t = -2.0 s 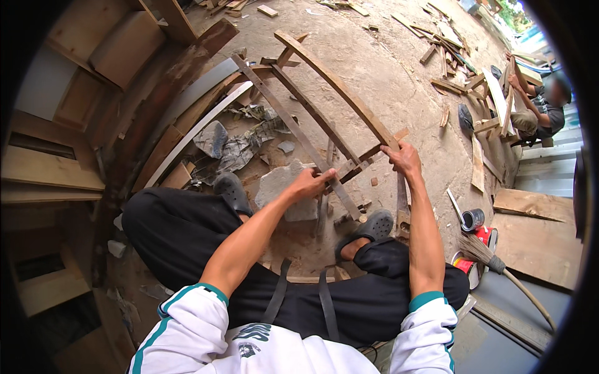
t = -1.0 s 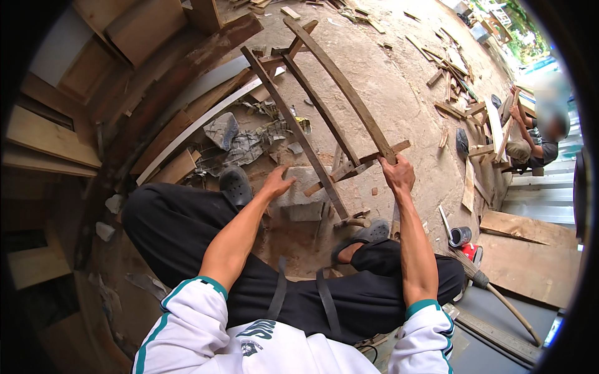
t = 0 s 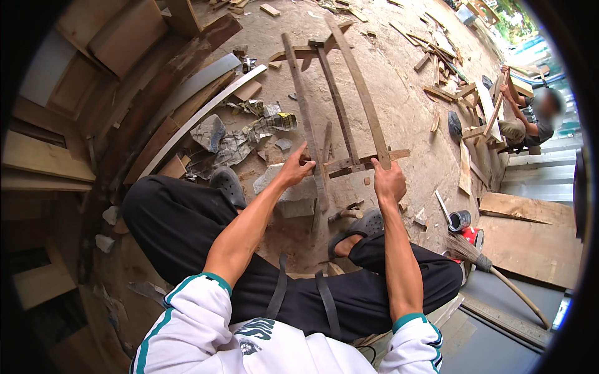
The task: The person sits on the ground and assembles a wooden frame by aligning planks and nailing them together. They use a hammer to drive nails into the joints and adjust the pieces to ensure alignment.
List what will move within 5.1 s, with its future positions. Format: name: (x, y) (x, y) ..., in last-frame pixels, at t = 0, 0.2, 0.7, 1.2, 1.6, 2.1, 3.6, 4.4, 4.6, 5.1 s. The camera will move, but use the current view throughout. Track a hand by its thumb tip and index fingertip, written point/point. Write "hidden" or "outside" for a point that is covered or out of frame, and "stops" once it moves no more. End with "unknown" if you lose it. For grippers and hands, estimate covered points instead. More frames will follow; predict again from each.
wooden frame with three rails: (338, 103) (330, 104) (332, 108) (335, 112) (338, 109) (325, 80) (229, 137) stops
left hand: (314, 162)/(305, 142) (311, 166)/(300, 145) (312, 169)/(308, 164) (314, 176)/(309, 168) (325, 170)/(316, 169) (348, 159)/(338, 171) (306, 173)/(297, 193) (296, 170)/(291, 159) (296, 167)/(292, 155) (297, 170)/(293, 162)
right hand: (375, 160)/(385, 168) (367, 159)/(380, 168) (371, 163)/(382, 168) (373, 165)/(383, 170) (379, 162)/(388, 168) (401, 135)/(409, 137) (310, 109)/(320, 103) (307, 140)/(315, 124) (307, 159)/(312, 154) (309, 169)/(312, 163)

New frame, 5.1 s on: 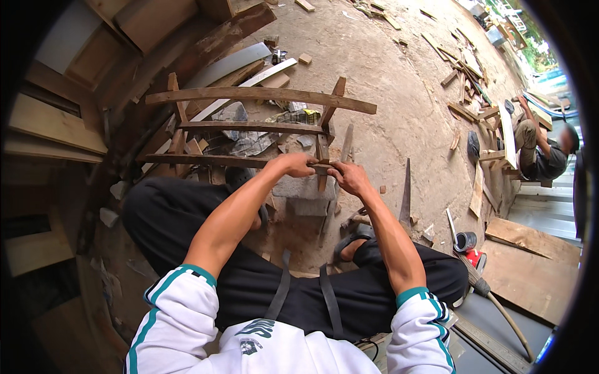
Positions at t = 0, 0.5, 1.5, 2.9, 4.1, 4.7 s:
wooden frame with three rails: (253, 126) (254, 128) (252, 127) (252, 128) (255, 130) (266, 133)
left hand: (317, 170)/(313, 161) (330, 152)/(316, 154) (284, 121)/(275, 123) (250, 119)/(247, 117) (297, 122)/(291, 119) (312, 128)/(307, 126)
right hand: (329, 170)/(332, 165) (327, 171)/(330, 168) (325, 171)/(323, 154) (326, 172)/(323, 157) (322, 179)/(327, 161) (338, 184)/(342, 164)

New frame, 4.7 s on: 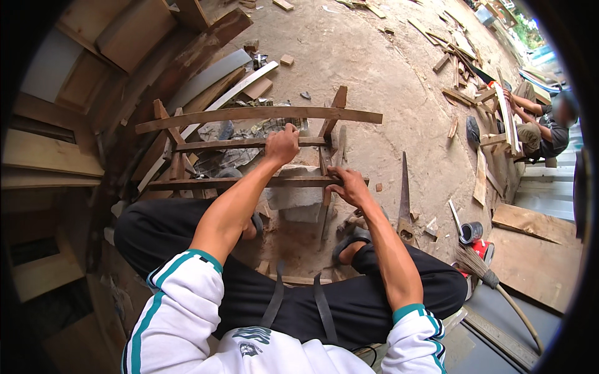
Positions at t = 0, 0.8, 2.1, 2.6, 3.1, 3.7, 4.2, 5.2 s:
wooden frame with three rails: (251, 143) (247, 142) (249, 136) (252, 134) (285, 122) (311, 141) (301, 140) (304, 130)
left hand: (297, 133)/(293, 131) (294, 132)/(290, 132) (278, 118)/(272, 119) (269, 117)/(262, 118) (300, 118)/(296, 114) (332, 137)/(329, 132) (337, 135)/(329, 133) (339, 160)/(335, 160)
right hand: (329, 188)/(331, 167) (327, 184)/(331, 160) (325, 152)/(330, 140) (320, 147)/(354, 141) (375, 133)/(389, 132) (385, 179)/(394, 181) (372, 187)/(381, 182) (368, 186)/(372, 188)

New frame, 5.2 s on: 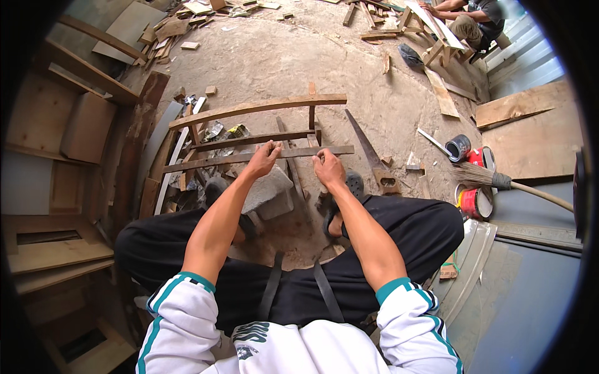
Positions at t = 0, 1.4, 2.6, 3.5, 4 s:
flat grey stone slab: (264, 187) (264, 187) (271, 196) (307, 199) (307, 196)
grey concrete block: (275, 208) (275, 208) (292, 206) (329, 191) (331, 191)
claw hammer with wooden handle: hidden (376, 189) (371, 208) stops
thin dark wooden strip: (293, 170) (293, 170) (343, 180) (412, 176) (412, 176)
left hand: (280, 147)/(279, 150) (248, 168)/(249, 171) (251, 185)/(253, 189) (287, 200)/(290, 205) (289, 180)/(286, 182)
right hand: (316, 156)/(323, 156) (369, 189)/(373, 188) (383, 195)/(391, 187) (327, 201)/(341, 199) (310, 229)/(335, 195)

